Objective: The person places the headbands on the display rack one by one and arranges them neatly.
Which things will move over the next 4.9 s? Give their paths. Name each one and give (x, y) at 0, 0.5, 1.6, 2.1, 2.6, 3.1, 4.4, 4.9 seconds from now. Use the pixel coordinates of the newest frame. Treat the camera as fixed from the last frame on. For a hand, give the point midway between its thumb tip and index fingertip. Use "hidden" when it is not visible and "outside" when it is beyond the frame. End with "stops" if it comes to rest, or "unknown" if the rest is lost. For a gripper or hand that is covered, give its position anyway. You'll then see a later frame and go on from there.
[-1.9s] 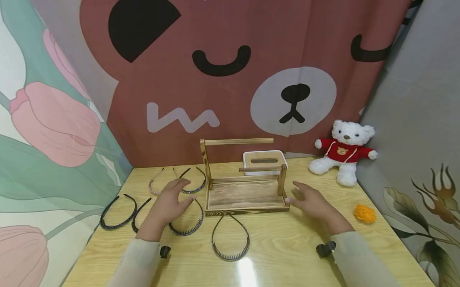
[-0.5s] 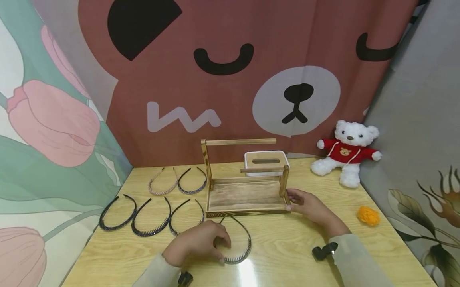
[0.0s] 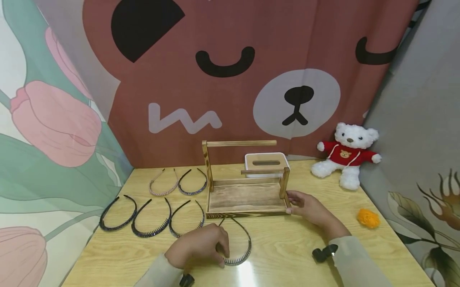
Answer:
silver rhinestone headband: (234, 243) (240, 246) (234, 199) (219, 177) (221, 154) (227, 129) (235, 142) (236, 153)
left hand: (228, 262) (232, 264) (226, 193) (220, 178) (219, 156) (226, 129) (235, 141) (237, 151)

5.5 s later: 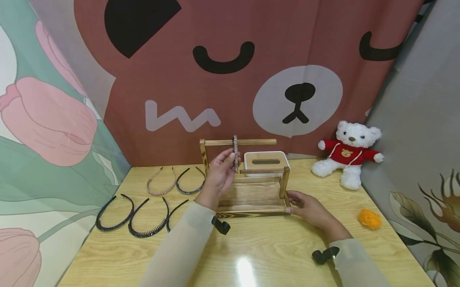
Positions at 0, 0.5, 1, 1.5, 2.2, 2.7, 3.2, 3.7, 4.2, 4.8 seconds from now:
left hand: (237, 152) (237, 151) (236, 150) (231, 152) (209, 165) (198, 199) (192, 222) (186, 230) (183, 237) (183, 236)

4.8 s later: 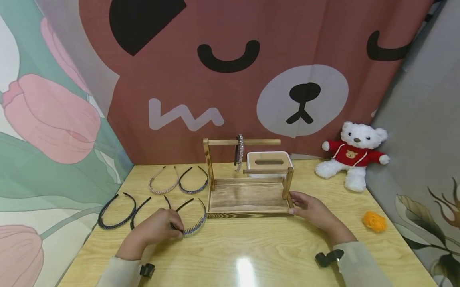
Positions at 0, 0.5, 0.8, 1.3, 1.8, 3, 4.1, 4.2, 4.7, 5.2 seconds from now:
blue rhinestone headband: (189, 218) (186, 205) (178, 195) (180, 187) (182, 183) (190, 144) (228, 128) (228, 129) (231, 144) (234, 150)
left hand: (185, 236) (182, 212) (178, 192) (178, 182) (180, 177) (179, 136) (223, 122) (224, 123) (229, 138) (233, 144)

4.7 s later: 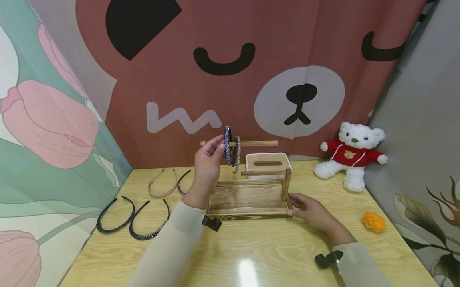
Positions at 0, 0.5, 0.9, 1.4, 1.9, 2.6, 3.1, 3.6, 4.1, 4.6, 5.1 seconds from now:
blue rhinestone headband: (229, 146) (231, 152) (233, 154) stops
navy beaded toothed headband: (150, 221) (150, 221) (150, 221) (150, 221) (150, 221) (150, 221) (150, 221) (150, 221) (153, 224) (167, 226) (164, 230)
left hand: (226, 140) (231, 146) (232, 147) (234, 149) (233, 149) (209, 178) (170, 210) (158, 234) (161, 241) (176, 239) (168, 246)

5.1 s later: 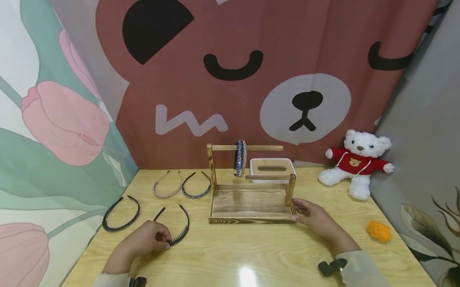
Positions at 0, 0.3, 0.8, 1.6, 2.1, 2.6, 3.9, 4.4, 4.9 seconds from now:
navy beaded toothed headband: (171, 226) (176, 217) (176, 197) (189, 170) (184, 143) (208, 127) (232, 156) (233, 159) (235, 159)
left hand: (171, 246) (172, 232) (176, 195) (180, 161) (178, 134) (202, 118) (231, 148) stops

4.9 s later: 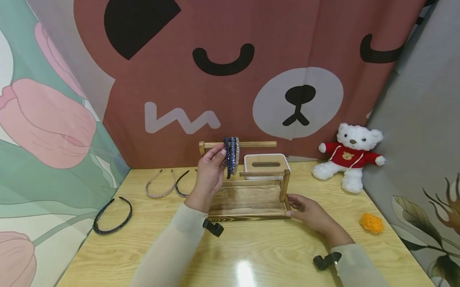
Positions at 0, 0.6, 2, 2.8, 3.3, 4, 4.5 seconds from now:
black toothed headband: (113, 217) (113, 217) (113, 217) (114, 214) (119, 217) (129, 197) (148, 182)
left hand: (227, 147) (227, 149) (145, 209) (125, 227) (129, 229) (127, 191) (139, 172)

